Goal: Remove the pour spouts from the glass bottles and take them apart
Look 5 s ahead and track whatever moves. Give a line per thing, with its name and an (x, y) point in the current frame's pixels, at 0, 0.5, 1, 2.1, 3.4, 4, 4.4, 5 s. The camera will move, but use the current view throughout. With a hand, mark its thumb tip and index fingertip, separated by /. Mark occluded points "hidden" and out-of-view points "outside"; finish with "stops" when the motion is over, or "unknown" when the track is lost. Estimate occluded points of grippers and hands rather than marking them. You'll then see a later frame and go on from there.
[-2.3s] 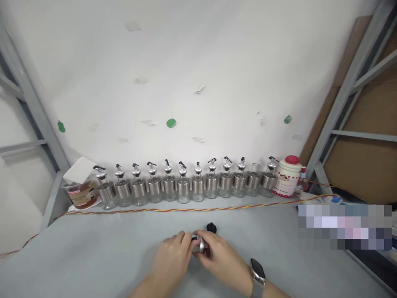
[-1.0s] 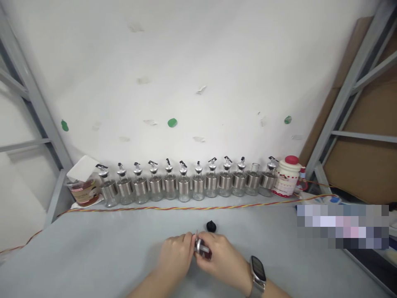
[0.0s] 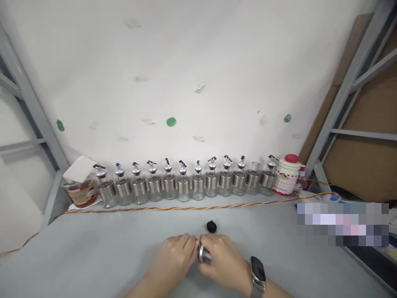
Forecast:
chrome pour spout: (203, 253) (204, 248) (205, 253) (207, 234) (218, 221) (214, 218) (210, 216) (208, 216)
left hand: (193, 245)/(195, 250) (197, 238)/(199, 249) (199, 243)/(202, 249) (185, 222)/(186, 216) (196, 241)/(194, 251) (177, 226)/(176, 229) stops
right hand: (204, 257)/(202, 254) (204, 249)/(202, 248) (201, 259)/(202, 264) (206, 237)/(204, 234) (213, 228)/(206, 218) (218, 222)/(213, 211) (221, 223)/(217, 214) (229, 198)/(230, 185)

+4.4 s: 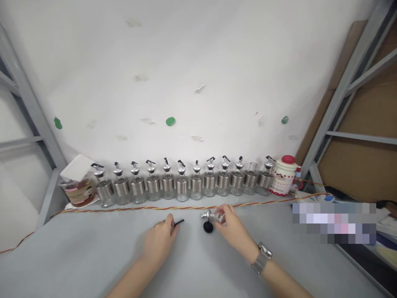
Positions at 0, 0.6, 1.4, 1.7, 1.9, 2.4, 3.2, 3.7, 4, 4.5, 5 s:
glass bottle with steel sleeve: (223, 182) (223, 182) (223, 182) (229, 177) (222, 206) (198, 263) (199, 262) (202, 261) (204, 262) (206, 264) (231, 193)
chrome pour spout: (225, 164) (225, 164) (225, 164) (231, 162) (236, 169) (186, 218) (177, 220) (178, 220) (179, 220) (173, 216) (168, 215)
black spout lever: (226, 158) (226, 158) (226, 158) (231, 156) (237, 158) (181, 208) (172, 212) (174, 211) (174, 212) (170, 208) (166, 208)
black rubber stopper: hidden hidden hidden hidden (233, 178) (189, 226) (183, 229) (182, 229) (182, 229) (178, 225) (171, 222)
left hand: (175, 226)/(173, 227) (177, 224)/(173, 227) (180, 227)/(179, 225) (183, 227)/(182, 225) (181, 217)/(184, 218) (187, 222)/(192, 215) (181, 218)/(182, 216) (182, 218)/(185, 213) (184, 219)/(184, 212) (178, 214)/(180, 212) (175, 210)/(176, 211)
right hand: (219, 222)/(215, 214) (227, 198)/(228, 185) (222, 171)/(224, 169) (226, 172)/(233, 167) (231, 184)/(232, 181) (195, 229)/(185, 236) (190, 252)/(184, 254) (193, 254)/(189, 261) (192, 262)/(193, 254) (195, 260)/(192, 254) (220, 193)/(235, 180)

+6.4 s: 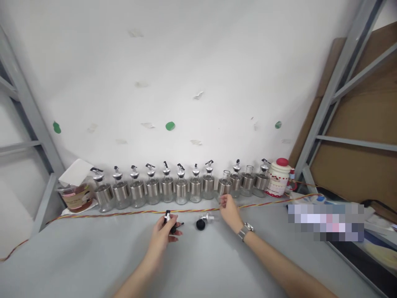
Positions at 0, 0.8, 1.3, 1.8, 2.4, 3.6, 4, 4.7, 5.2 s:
chrome pour spout: (168, 219) (192, 235) (195, 239) (197, 238) (188, 229) (197, 239) (195, 239) (194, 247) (194, 252)
black spout lever: (167, 213) hidden hidden hidden (191, 222) (199, 234) hidden hidden (200, 240)
black rubber stopper: (172, 228) (186, 238) (190, 244) (192, 245) (182, 238) (191, 244) (190, 246) (189, 250) (189, 256)
left hand: (177, 215)/(175, 217) (192, 242)/(195, 228) (194, 246)/(199, 231) (200, 247)/(203, 242) (192, 231)/(190, 217) (198, 247)/(200, 232) (196, 244)/(198, 225) (202, 260)/(193, 248) (208, 267)/(191, 251)
right hand: (224, 207)/(221, 199) (202, 230)/(203, 236) (201, 233)/(205, 243) (201, 228)/(208, 240) (220, 218)/(218, 218) (204, 229)/(210, 243) (202, 232)/(205, 248) (198, 248)/(201, 248) (200, 241)/(200, 240)

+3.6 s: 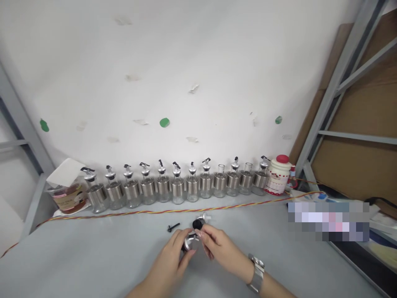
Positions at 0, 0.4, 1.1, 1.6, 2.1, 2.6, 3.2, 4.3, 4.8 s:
chrome pour spout: (191, 241) (189, 241) (188, 250) (188, 255) (188, 249) (191, 259) (192, 258) (192, 247) (191, 246)
black spout lever: (193, 236) hidden hidden (194, 243) (192, 239) (194, 242) (219, 217) (215, 219) (215, 219)
black rubber stopper: (185, 247) (184, 249) (184, 252) (183, 259) (183, 255) (186, 267) (186, 267) (187, 248) (186, 247)
left hand: (192, 250)/(195, 234) (190, 247)/(193, 226) (196, 263)/(187, 251) (203, 271)/(184, 254) (196, 258)/(183, 251) (187, 255)/(187, 260) (195, 265)/(187, 263) (197, 260)/(189, 228) (183, 244)/(186, 250)
right hand: (199, 231)/(205, 245) (196, 234)/(200, 251) (192, 251)/(196, 250) (194, 243)/(195, 242) (195, 239)/(193, 235) (193, 242)/(193, 246) (219, 207)/(219, 215) (195, 231)/(197, 246) (191, 234)/(193, 254)

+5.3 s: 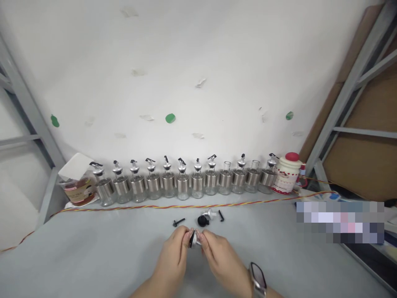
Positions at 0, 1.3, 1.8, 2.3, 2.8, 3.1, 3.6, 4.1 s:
left hand: (188, 233)/(191, 244) (186, 231)/(189, 234) (189, 230)/(190, 240) (190, 241)/(194, 236) (189, 243)/(197, 237) (193, 247)/(198, 242) (195, 234)/(196, 245) (188, 223)/(188, 236)
right hand: (200, 235)/(201, 252) (200, 227)/(199, 242) (202, 230)/(205, 242) (202, 227)/(209, 256) (202, 225)/(203, 240) (205, 229)/(206, 245) (207, 236)/(205, 244) (210, 232)/(206, 240)

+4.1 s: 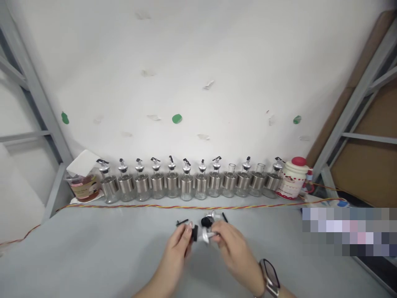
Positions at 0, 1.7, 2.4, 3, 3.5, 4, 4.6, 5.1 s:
chrome pour spout: (207, 235) (227, 208) stops
black rubber stopper: (194, 233) (179, 213) (179, 213) (179, 213) (179, 213) hidden hidden hidden
glass bottle with steel sleeve: (272, 184) hidden (276, 189) (192, 228) (193, 229) (188, 223) (186, 227) (184, 224)
chrome pour spout with black lever and stopper: (278, 165) hidden (298, 165) (225, 214) (229, 221) (222, 219) (222, 231) (219, 235)
left hand: (192, 224)/(192, 237) (181, 218)/(176, 210) (188, 226)/(185, 213) (182, 236)/(186, 219) (181, 233)/(188, 218) (174, 229)/(184, 212) (173, 228)/(184, 212) (167, 225)/(182, 211)

